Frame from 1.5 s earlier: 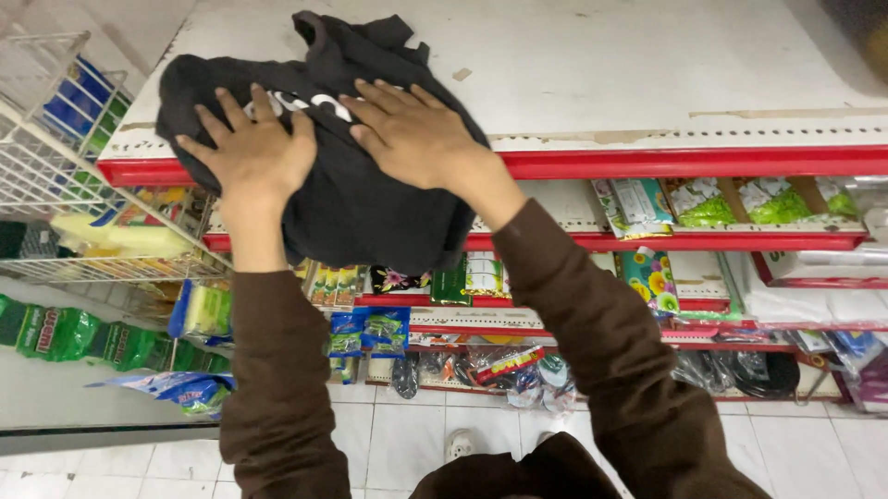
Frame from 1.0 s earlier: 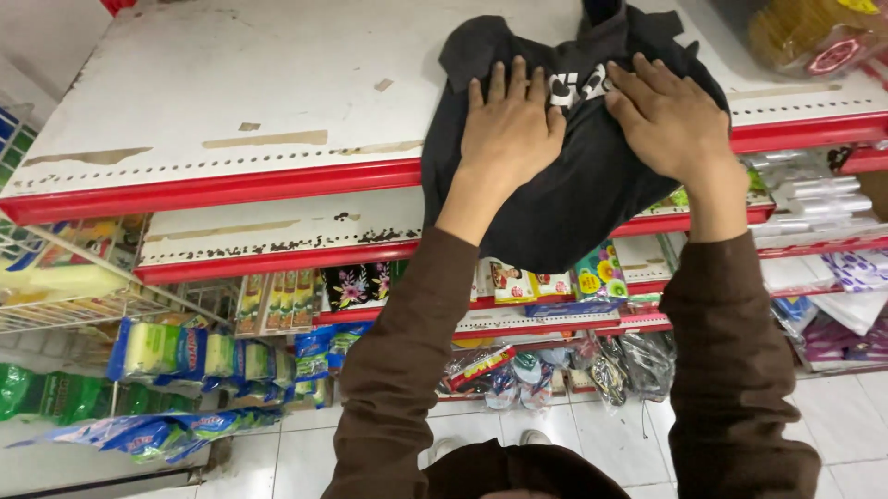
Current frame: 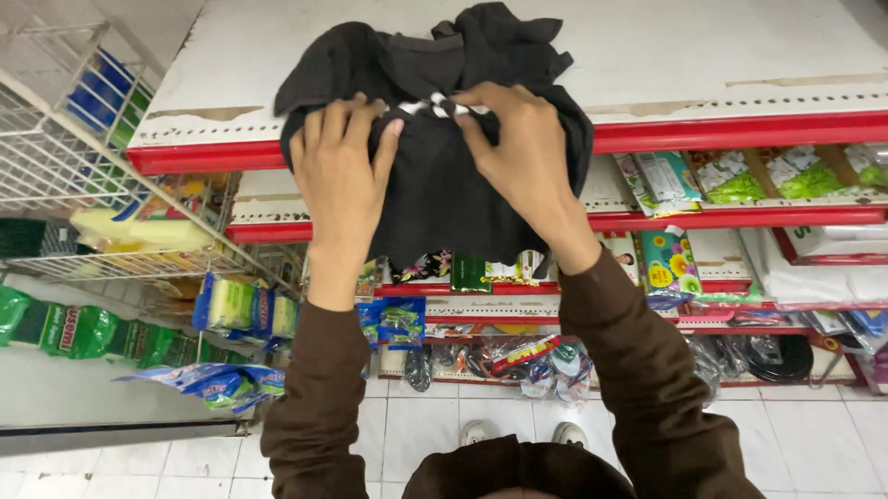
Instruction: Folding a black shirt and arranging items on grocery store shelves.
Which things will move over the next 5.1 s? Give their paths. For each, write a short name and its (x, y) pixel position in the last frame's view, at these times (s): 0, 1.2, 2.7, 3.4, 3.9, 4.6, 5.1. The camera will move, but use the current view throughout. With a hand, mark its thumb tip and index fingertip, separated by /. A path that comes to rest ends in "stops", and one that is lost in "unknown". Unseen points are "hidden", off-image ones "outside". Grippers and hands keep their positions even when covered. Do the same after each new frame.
black Adidas shirt: (437, 139) (474, 217) (367, 226) (486, 222) (349, 232) (530, 223) (476, 219)
left hand: (398, 124)/(377, 104) (467, 185)/(463, 157) (334, 179)/(329, 165) (468, 190)/(479, 166) (309, 188)/(307, 173) (513, 180)/(511, 161) (452, 176)/(448, 165)
right hand: (468, 121)/(460, 101) (493, 175)/(517, 150) (393, 186)/(395, 159) (503, 176)/(524, 155) (349, 194)/(358, 172) (553, 174)/(569, 156) (506, 171)/(521, 155)

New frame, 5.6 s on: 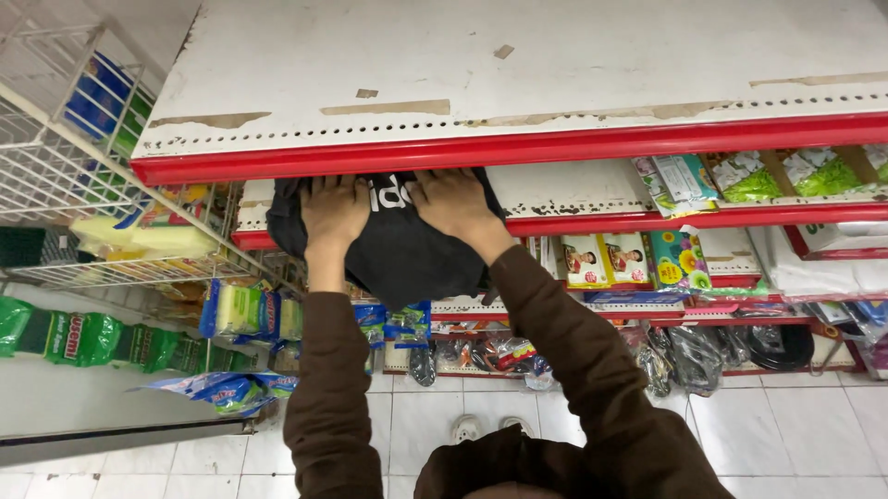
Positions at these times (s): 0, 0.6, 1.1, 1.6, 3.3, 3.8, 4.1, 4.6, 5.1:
black Adidas shirt: (391, 229) (507, 230) (492, 230) (508, 233) hidden (564, 61) stops
stack of teal and white sachets: (679, 184) (679, 184) (679, 184) (679, 184) (679, 184) (702, 189) (689, 191) (581, 190) (503, 200)
strip of green and brown sachets: (809, 173) (809, 173) (809, 173) (809, 173) (809, 173) (870, 180) (849, 183) (760, 183) (703, 192)
left hand: (362, 182)/(355, 172) (500, 189)/(474, 167) (411, 242)/(419, 234) (412, 226)/(418, 227) unknown
right hand: (413, 187)/(417, 170) (551, 192)/(557, 164) (593, 220)/(578, 215) (605, 238)/(597, 215) (813, 72)/(803, 50) (808, 204)/(801, 176) (737, 189)/(744, 168) (640, 189)/(643, 171) (609, 189)/(617, 178)

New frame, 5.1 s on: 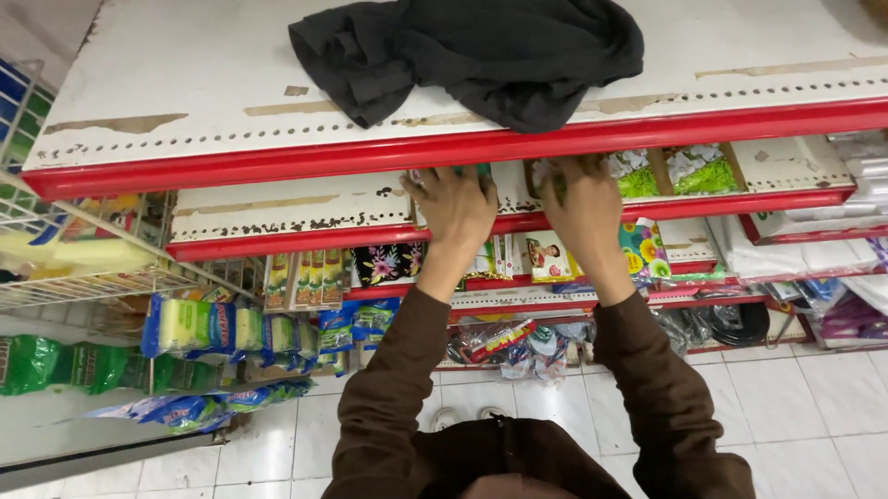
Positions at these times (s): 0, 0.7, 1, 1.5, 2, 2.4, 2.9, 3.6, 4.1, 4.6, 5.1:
black Adidas shirt: (479, 55) (479, 55) (479, 55) (479, 55) (479, 55) (479, 55) (479, 55) (479, 55) (479, 55) (479, 55) (527, 153)
stack of teal and white sachets: (447, 191) (446, 194) (421, 189) (396, 192) (396, 192) (396, 192) (396, 192) (323, 208) (178, 227) (218, 211) (218, 211)
strip of green and brown sachets: (631, 175) (614, 174) (554, 182) (538, 182) (585, 171) (563, 176) (558, 187) (414, 197) (276, 215) (284, 205) (284, 205)
left hand: (486, 184)/(463, 166) (556, 174)/(542, 153) (517, 191)/(500, 171) (499, 168)/(490, 155) (554, 134)/(544, 128) (544, 136)/(542, 134) (528, 171)/(527, 153) (386, 175)/(375, 167) (269, 198)/(256, 176) (378, 111)/(368, 100) (452, 154)/(438, 140)
right hand: (548, 175)/(555, 163) (651, 154)/(701, 144) (587, 169)/(632, 145) (569, 158)/(583, 141) (606, 162)/(600, 135) (600, 158)/(591, 142) (566, 152)/(574, 140) (409, 168)/(418, 155) (293, 199)/(306, 180) (556, 88)/outside (618, 157)/(637, 147)

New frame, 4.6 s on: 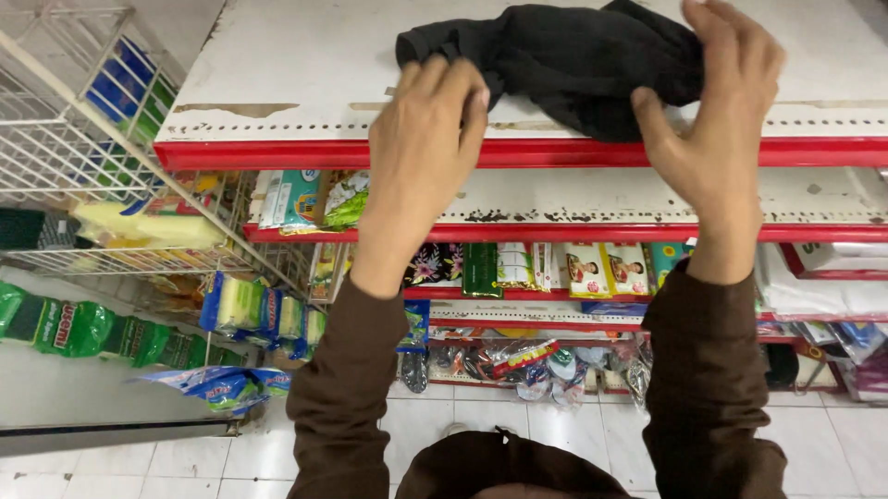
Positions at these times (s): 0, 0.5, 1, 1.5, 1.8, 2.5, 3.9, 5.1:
black Adidas shirt: (569, 67) (604, 157) (601, 284) (541, 293) (565, 217) (594, 201) (546, 212) (705, 211)
left hand: (475, 105)/(469, 94) (541, 150)/(525, 137) (532, 269)/(525, 256) (436, 208)/(449, 190) (419, 173)/(415, 156) (520, 170)/(524, 151) (533, 200)/(520, 177) (703, 202)/(682, 167)
right hand: (645, 98)/(680, 9) (694, 169)/(718, 159) (672, 285)/(660, 251) (689, 295)/(666, 271) (748, 216)/(744, 206) (737, 197)/(760, 187) (560, 199)/(572, 178) (724, 192)/(725, 171)

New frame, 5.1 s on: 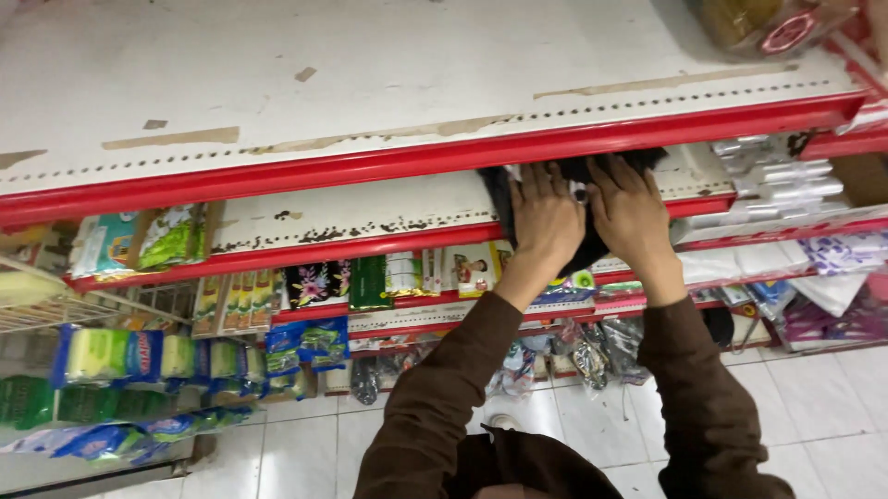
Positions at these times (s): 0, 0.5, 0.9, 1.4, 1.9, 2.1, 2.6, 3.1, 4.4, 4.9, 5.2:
black Adidas shirt: (583, 205) (452, 217) (636, 204) (478, 224) (640, 205) (651, 213) (602, 205) (513, 226) (370, 233) (576, 213) (547, 212)
left hand: (572, 199)/(548, 165) (449, 218)/(424, 189) (625, 200)/(618, 169) (475, 237)/(474, 206) (642, 225)/(624, 192) (636, 197)/(621, 160) (582, 198)/(569, 169) (495, 224)/(491, 205) (354, 222)/(332, 193) (566, 207)/(545, 178) (523, 208)/(512, 181)
right hand: (586, 187)/(588, 164) (463, 213)/(455, 182) (636, 195)/(637, 169) (478, 231)/(479, 199) (651, 209)/(650, 192) (656, 187)/(675, 166) (613, 190)/(603, 170) (513, 211)/(508, 201) (370, 225)/(360, 201) (582, 200)/(581, 180) (542, 204)/(541, 187)

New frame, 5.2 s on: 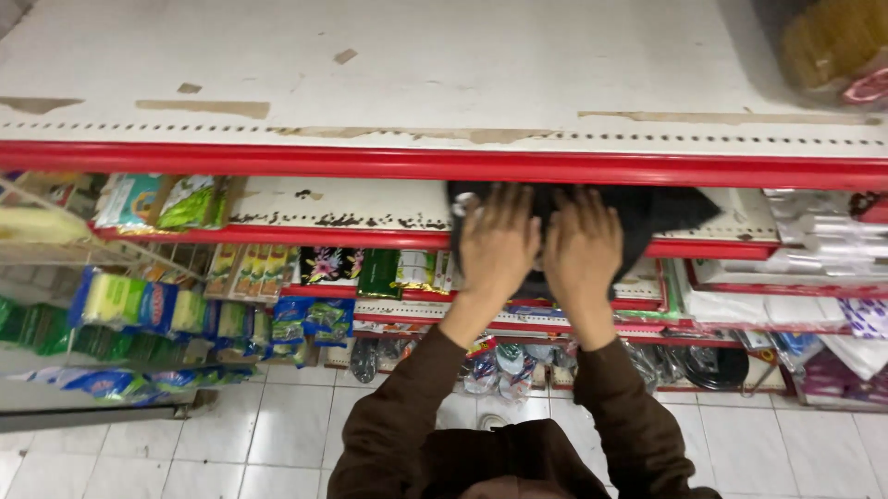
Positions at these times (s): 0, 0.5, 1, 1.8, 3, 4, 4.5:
black Adidas shirt: (562, 229) (677, 234) (651, 246) (674, 242) (622, 227) (593, 235) (653, 255)
left hand: (539, 220)/(533, 191) (673, 225)/(660, 191) (652, 242)/(627, 199) (656, 214)/(648, 193) (592, 225)/(584, 197) (574, 230)/(551, 189) (623, 255)/(639, 250)
right hand: (559, 220)/(561, 202) (687, 225)/(699, 198) (666, 232)/(673, 206) (671, 229)/(685, 197) (624, 225)/(630, 202) (618, 221)/(647, 190) (695, 271)/(730, 285)

